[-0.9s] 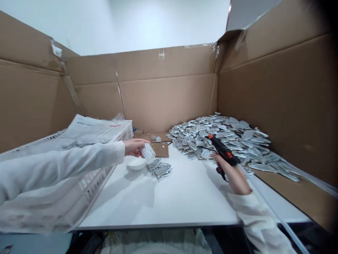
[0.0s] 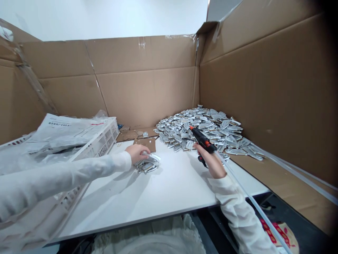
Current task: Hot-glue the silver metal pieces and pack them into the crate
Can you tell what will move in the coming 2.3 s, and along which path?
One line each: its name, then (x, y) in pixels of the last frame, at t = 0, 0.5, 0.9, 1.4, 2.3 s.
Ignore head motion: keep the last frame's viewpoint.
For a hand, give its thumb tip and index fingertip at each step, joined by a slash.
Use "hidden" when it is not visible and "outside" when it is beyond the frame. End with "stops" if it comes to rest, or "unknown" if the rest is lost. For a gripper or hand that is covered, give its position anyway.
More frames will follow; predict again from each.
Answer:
left hand: (148, 157)/(149, 154) (149, 149)/(147, 151) (142, 147)/(140, 147) (146, 150)/(147, 149) (147, 152)/(146, 154)

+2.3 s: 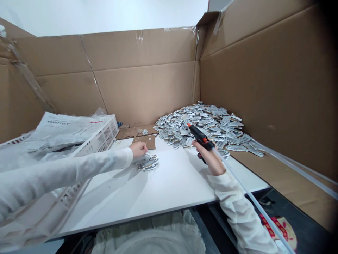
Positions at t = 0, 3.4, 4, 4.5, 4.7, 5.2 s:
black and orange hot glue gun: (201, 139) (154, 128) (149, 135) (141, 154) (139, 156) (138, 158)
handful of silver metal pieces: (147, 159) (134, 167) stops
flat slotted silver metal piece: hidden (141, 138) (136, 142) (133, 141) stops
left hand: (146, 150)/(145, 152) (130, 158)/(125, 158) (126, 138)/(125, 142) (128, 141)/(125, 143) (126, 140)/(124, 144) (132, 143)/(127, 147)
right hand: (193, 141)/(197, 143) (146, 130)/(150, 134) (142, 139)/(143, 138) (140, 151)/(136, 151) (139, 153)/(134, 151) (138, 153)/(132, 153)

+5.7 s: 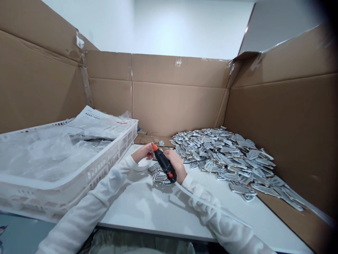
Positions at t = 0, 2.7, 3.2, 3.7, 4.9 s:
left hand: (156, 145)/(153, 152) (158, 177)/(154, 178) (163, 148)/(164, 148) (164, 148)/(160, 146) (153, 195)/(152, 185)

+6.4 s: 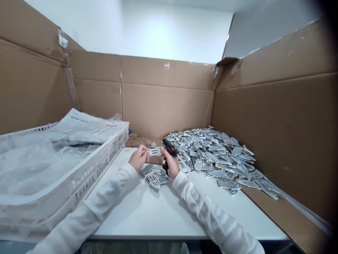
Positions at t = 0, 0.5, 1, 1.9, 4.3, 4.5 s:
black and orange hot glue gun: (169, 147) (165, 148) (163, 148) (158, 152) hidden (170, 144)
flat slotted silver metal piece: (155, 152) (152, 151) (150, 152) (143, 146) (147, 148) (148, 150)
right hand: (163, 147)/(162, 148) (158, 150)/(157, 148) (157, 152)/(157, 150) (156, 152)/(156, 158) unknown

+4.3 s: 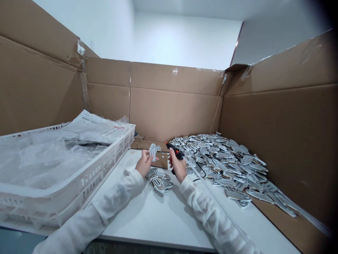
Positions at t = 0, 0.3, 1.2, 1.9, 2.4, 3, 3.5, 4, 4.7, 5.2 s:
black and orange hot glue gun: hidden (177, 150) (164, 157) (164, 157) (171, 154) (169, 153) (187, 146) (205, 152) (208, 151) (180, 158)
flat slotted silver metal piece: (153, 152) (154, 154) (150, 156) (150, 156) (150, 156) (153, 154) (170, 147) (192, 157) hidden hidden
left hand: (154, 156)/(151, 155) (153, 154)/(151, 156) (153, 151)/(149, 152) (153, 152)/(149, 152) (152, 153)/(150, 152) (153, 155)/(150, 153) (156, 156)/(155, 153) (140, 168)/(139, 167) (143, 157)/(141, 160) (155, 171)/(154, 167)

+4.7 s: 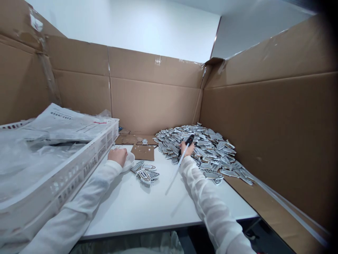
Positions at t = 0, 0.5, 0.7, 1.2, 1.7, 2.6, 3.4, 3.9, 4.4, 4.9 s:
black and orange hot glue gun: (190, 141) (165, 150) (153, 154) (155, 147) (159, 144) (157, 144) (151, 150) stops
flat slotted silver metal piece: hidden hidden (147, 164) (144, 157) (146, 151) (136, 146) stops
left hand: (128, 152)/(126, 156) (142, 165)/(140, 161) (139, 166)/(140, 162) (146, 158)/(142, 156) (141, 152)/(142, 156) (138, 146)/(137, 152) stops

